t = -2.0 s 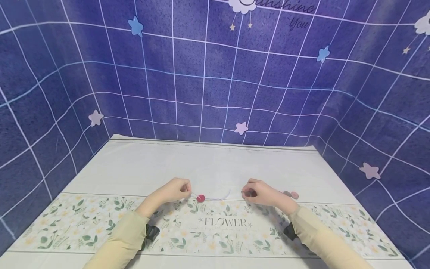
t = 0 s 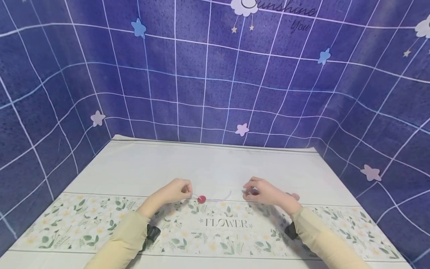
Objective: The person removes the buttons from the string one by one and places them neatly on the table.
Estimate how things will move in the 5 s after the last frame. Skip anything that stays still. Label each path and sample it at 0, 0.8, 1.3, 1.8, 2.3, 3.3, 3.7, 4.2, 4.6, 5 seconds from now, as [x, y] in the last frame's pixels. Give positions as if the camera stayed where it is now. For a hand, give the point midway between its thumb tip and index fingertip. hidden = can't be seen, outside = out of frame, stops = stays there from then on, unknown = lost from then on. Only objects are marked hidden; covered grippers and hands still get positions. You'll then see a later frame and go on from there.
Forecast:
white string: [214, 200] [214, 200] [214, 200] [213, 199] [213, 200] [212, 200] [204, 199] [195, 197] stops
right hand: [239, 193] [232, 191] [227, 191] [222, 193] [220, 194] [211, 194] [207, 194] [201, 195] [197, 196] [196, 198]

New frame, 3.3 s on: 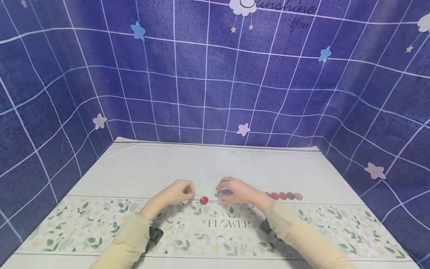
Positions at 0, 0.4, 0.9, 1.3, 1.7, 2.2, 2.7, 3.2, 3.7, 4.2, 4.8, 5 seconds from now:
red button: [204, 200] [204, 200] [204, 200] [203, 199] [203, 199] [203, 199] [203, 199] [203, 197] [206, 195] [210, 195] [213, 194] [214, 194]
white string: [214, 201] [206, 199] [197, 198] [198, 197] [198, 197] [197, 197] [197, 197] [197, 196] [198, 196] [202, 196] stops
right hand: [213, 195] [209, 195] [203, 196] [199, 197] [198, 199] [196, 203] [197, 202] [197, 199] [200, 197] [204, 197] stops

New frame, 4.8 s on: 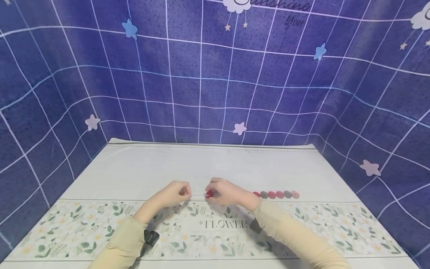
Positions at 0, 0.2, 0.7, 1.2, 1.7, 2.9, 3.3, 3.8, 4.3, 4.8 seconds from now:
red button: [210, 194] [211, 195] [213, 195] [217, 193] [220, 193] [226, 193] [227, 194] [228, 193] [230, 192] [232, 193]
white string: [200, 196] [200, 196] [201, 196] [203, 196] [205, 195] [208, 195] stops
right hand: [202, 196] [203, 197] [207, 197] [210, 196] [213, 196] [219, 196] [220, 196] [221, 196] [223, 195] [225, 195]

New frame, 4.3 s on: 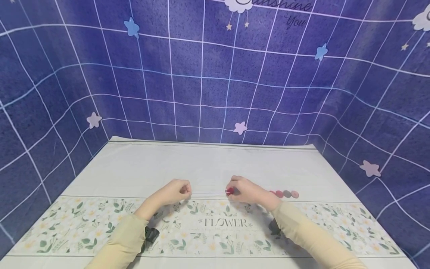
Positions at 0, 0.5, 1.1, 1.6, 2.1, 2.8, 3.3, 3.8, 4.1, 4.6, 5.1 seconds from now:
red button: [230, 191] [232, 191] [234, 191] [236, 191] [238, 191] [240, 191] [241, 190] [242, 191] [242, 191] [241, 192] [238, 194]
left hand: [186, 194] [186, 194] [187, 194] [186, 194] [187, 194] [187, 195] [187, 194] [186, 194] [185, 195] [183, 195] [177, 195]
right hand: [223, 194] [225, 194] [227, 194] [229, 194] [231, 194] [232, 193] [234, 193] [236, 192] [235, 192] [233, 193] [232, 195]

